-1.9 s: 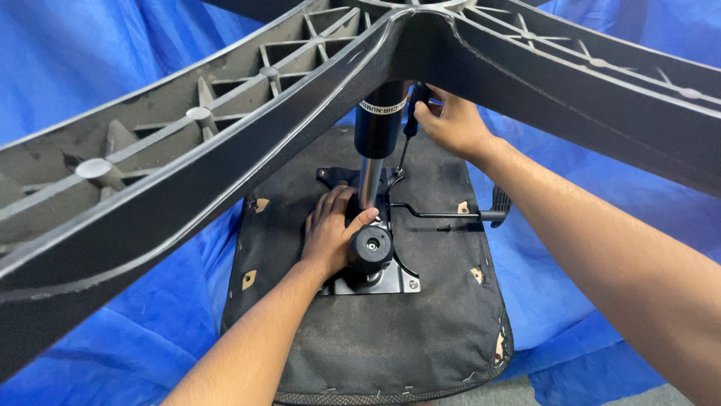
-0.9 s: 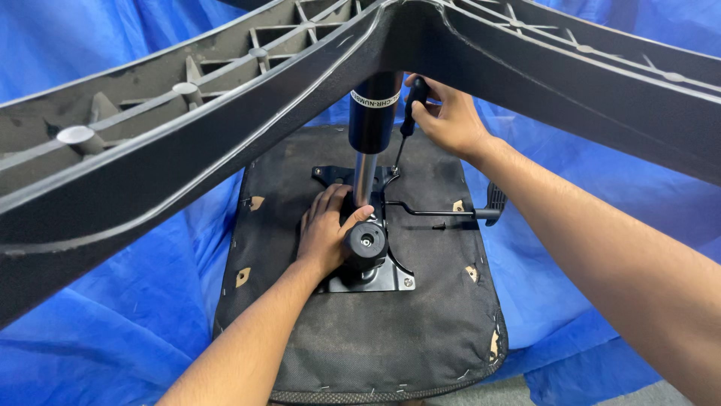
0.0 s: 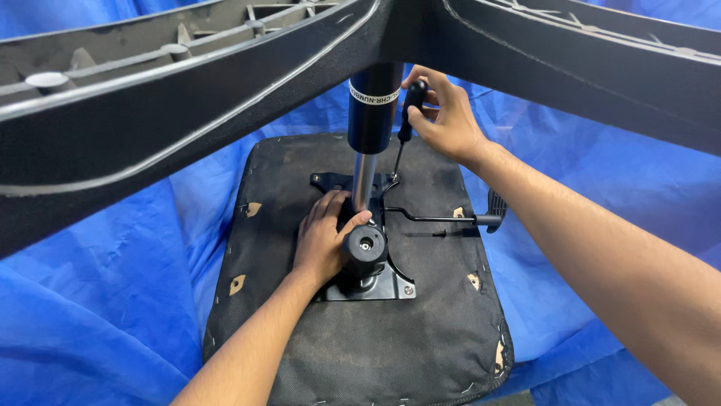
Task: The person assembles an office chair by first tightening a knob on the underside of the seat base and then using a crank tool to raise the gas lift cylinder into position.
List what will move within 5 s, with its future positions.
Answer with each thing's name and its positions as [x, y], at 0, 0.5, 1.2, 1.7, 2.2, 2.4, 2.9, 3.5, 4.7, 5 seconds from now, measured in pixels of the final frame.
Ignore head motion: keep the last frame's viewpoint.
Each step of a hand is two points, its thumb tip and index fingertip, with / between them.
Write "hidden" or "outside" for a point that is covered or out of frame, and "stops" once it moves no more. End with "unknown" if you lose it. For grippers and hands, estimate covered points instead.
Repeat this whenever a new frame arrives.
right hand: [412, 110]/[407, 82] [406, 114]/[400, 89] [397, 112]/[396, 81] [395, 110]/[407, 88] [398, 114]/[400, 88] [417, 108]/[402, 74] [418, 111]/[396, 87] [417, 112]/[392, 83] [393, 103]/[395, 89] [409, 106]/[393, 78]

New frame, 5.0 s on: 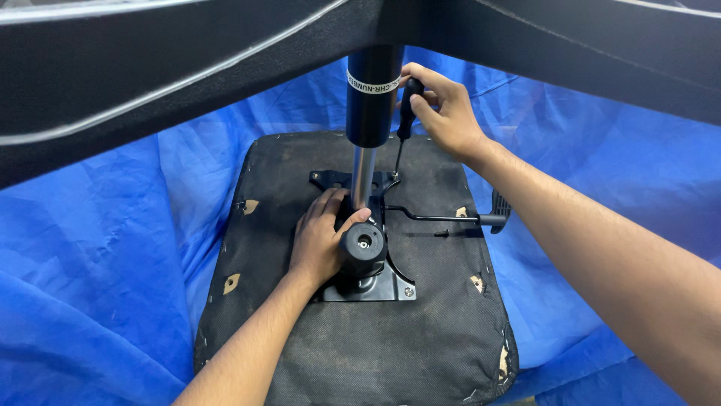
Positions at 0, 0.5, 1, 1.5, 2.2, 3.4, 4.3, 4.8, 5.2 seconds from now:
right hand: [413, 98]/[397, 70] [420, 105]/[401, 74] [406, 108]/[398, 72] [402, 107]/[408, 80] [421, 99]/[412, 70] [397, 104]/[403, 74] [402, 102]/[397, 74] [417, 100]/[403, 68] [414, 99]/[403, 73]

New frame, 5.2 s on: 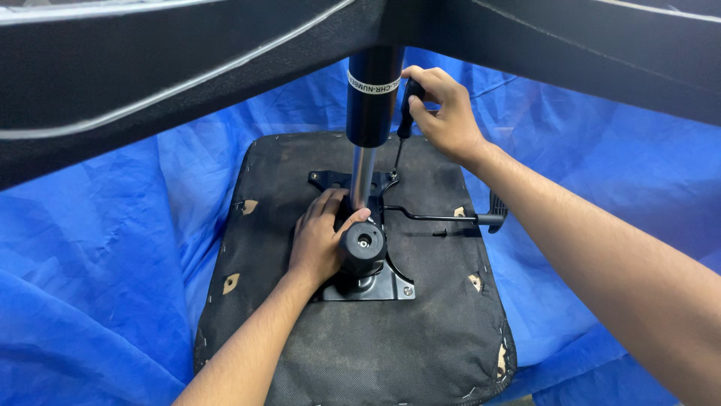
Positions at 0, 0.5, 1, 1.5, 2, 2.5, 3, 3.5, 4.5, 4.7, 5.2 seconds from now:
right hand: [413, 99]/[402, 73] [401, 105]/[401, 84] [421, 98]/[397, 70] [418, 98]/[403, 70] [403, 102]/[400, 78] [393, 107]/[414, 90] [394, 101]/[397, 87] [414, 100]/[402, 73] [393, 101]/[406, 85] [395, 103]/[414, 89] [396, 105]/[404, 90]

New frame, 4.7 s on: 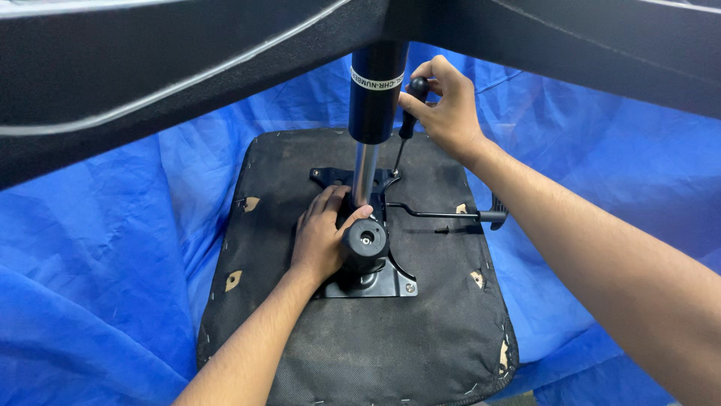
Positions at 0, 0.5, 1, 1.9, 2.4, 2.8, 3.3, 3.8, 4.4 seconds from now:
right hand: [398, 99]/[417, 85] [399, 101]/[406, 86] [410, 101]/[404, 65] [402, 101]/[398, 69] [393, 104]/[403, 79] [402, 102]/[420, 74] [427, 102]/[412, 65] [416, 101]/[408, 73] [412, 104]/[409, 71]

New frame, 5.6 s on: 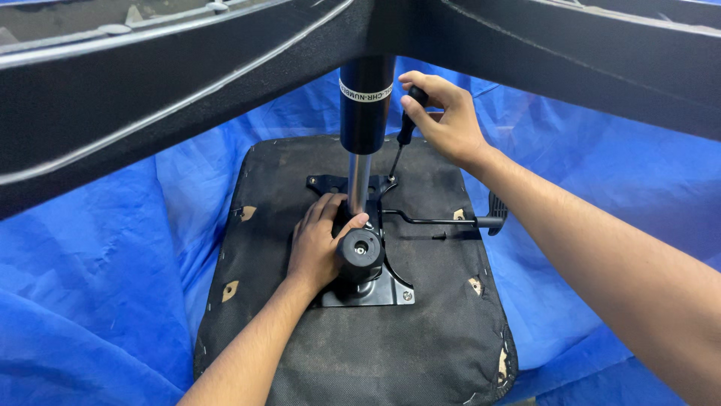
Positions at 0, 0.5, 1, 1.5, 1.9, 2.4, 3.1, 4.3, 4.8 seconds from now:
right hand: [406, 104]/[402, 81] [425, 107]/[404, 73] [418, 105]/[407, 71] [408, 107]/[409, 84] [397, 106]/[402, 89] [415, 105]/[401, 74] [413, 106]/[396, 79] [398, 106]/[417, 97] [403, 105]/[405, 86]

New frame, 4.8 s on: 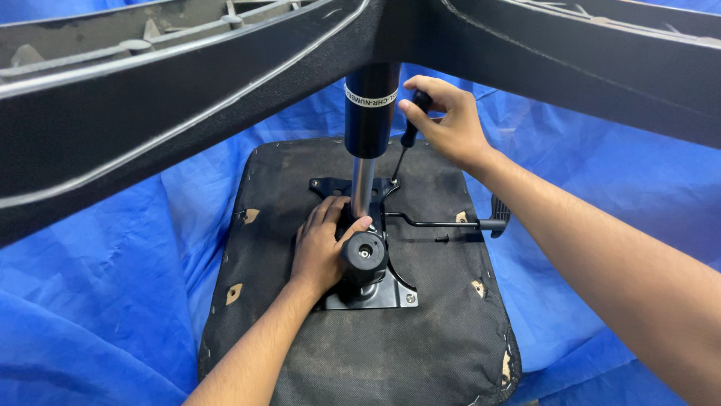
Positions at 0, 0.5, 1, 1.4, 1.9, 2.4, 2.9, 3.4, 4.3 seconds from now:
right hand: [405, 108]/[407, 89] [424, 108]/[408, 80] [410, 105]/[402, 85] [400, 108]/[399, 83] [412, 116]/[408, 80] [422, 109]/[407, 81] [413, 110]/[405, 83] [404, 112]/[408, 86] [426, 114]/[407, 79]

